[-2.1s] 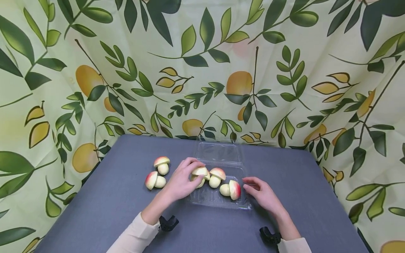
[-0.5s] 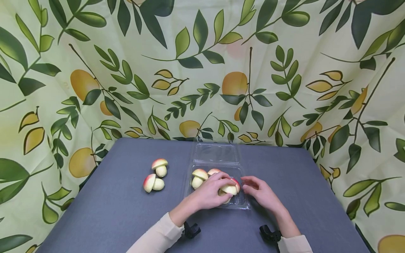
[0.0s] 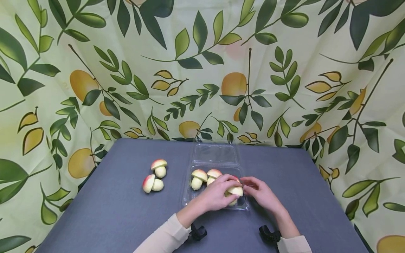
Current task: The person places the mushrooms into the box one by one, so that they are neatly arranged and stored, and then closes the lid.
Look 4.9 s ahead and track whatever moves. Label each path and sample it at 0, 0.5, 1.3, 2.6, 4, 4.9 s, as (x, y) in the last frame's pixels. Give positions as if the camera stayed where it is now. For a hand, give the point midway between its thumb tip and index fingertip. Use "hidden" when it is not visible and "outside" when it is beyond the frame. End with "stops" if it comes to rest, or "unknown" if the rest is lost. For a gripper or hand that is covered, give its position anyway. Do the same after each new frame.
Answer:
left hand: (242, 193) (245, 195) (240, 195) (237, 193) (202, 183) (171, 173)

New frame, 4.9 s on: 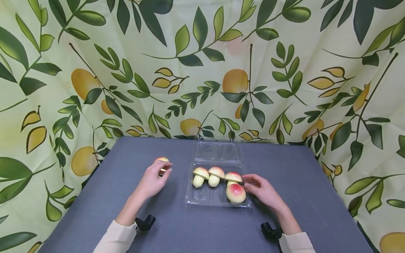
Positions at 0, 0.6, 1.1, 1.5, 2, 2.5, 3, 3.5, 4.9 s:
red-capped toy mushroom: (155, 182) (155, 182) (155, 181) (156, 181) (158, 184) (165, 184) (174, 180) (179, 173) (209, 187)
left hand: (173, 170) (157, 170) (154, 178) (155, 177) (160, 180) (168, 181) (178, 177) (183, 171) (215, 187)

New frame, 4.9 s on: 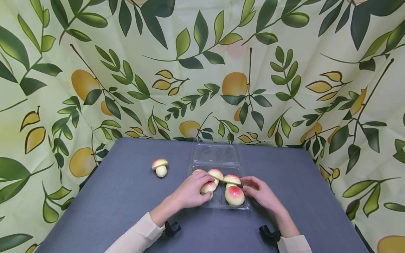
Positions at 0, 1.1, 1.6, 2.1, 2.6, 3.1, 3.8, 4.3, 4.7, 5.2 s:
red-capped toy mushroom: (208, 189) (217, 193) stops
left hand: (214, 189) (223, 192) (225, 193) (221, 192) (206, 181) (190, 173) (171, 161) (164, 161) stops

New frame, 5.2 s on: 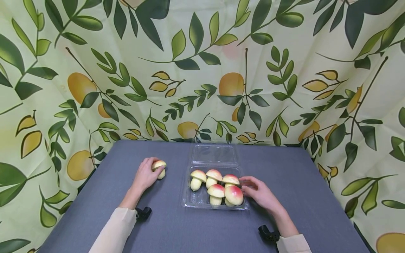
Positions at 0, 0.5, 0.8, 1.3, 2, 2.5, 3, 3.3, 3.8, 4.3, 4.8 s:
red-capped toy mushroom: (159, 169) (161, 170) (166, 172) (172, 175) (179, 174) (189, 177) (197, 185) (199, 190) (198, 194) stops
left hand: (162, 164) (164, 166) (169, 169) (176, 172) (183, 171) (193, 176) (201, 184) (205, 189) (203, 193) (195, 186) (190, 174)
right hand: (243, 185) (243, 185) (243, 185) (243, 185) (243, 185) (243, 185) (243, 185) (243, 185) (243, 185) (246, 182) (248, 173)

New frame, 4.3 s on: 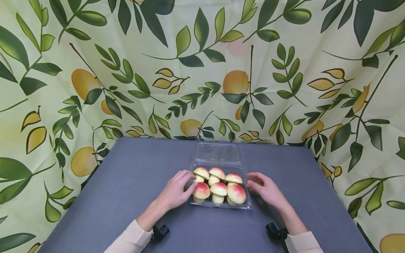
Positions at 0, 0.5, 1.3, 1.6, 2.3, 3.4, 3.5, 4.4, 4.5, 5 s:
left hand: (198, 184) (193, 172) (193, 159) (194, 157) (195, 155) (190, 143) (189, 144) (189, 169) (189, 171) (191, 175)
right hand: (249, 181) (251, 171) (248, 162) (246, 161) (245, 159) (253, 148) (254, 150) (252, 171) (251, 175) (249, 181)

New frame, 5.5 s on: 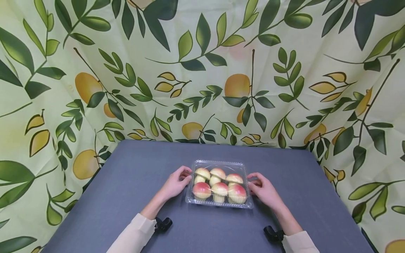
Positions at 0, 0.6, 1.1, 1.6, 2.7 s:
left hand: (193, 176) (192, 174) (196, 185) stops
right hand: (250, 182) (250, 180) (250, 180) (250, 193) (248, 192)

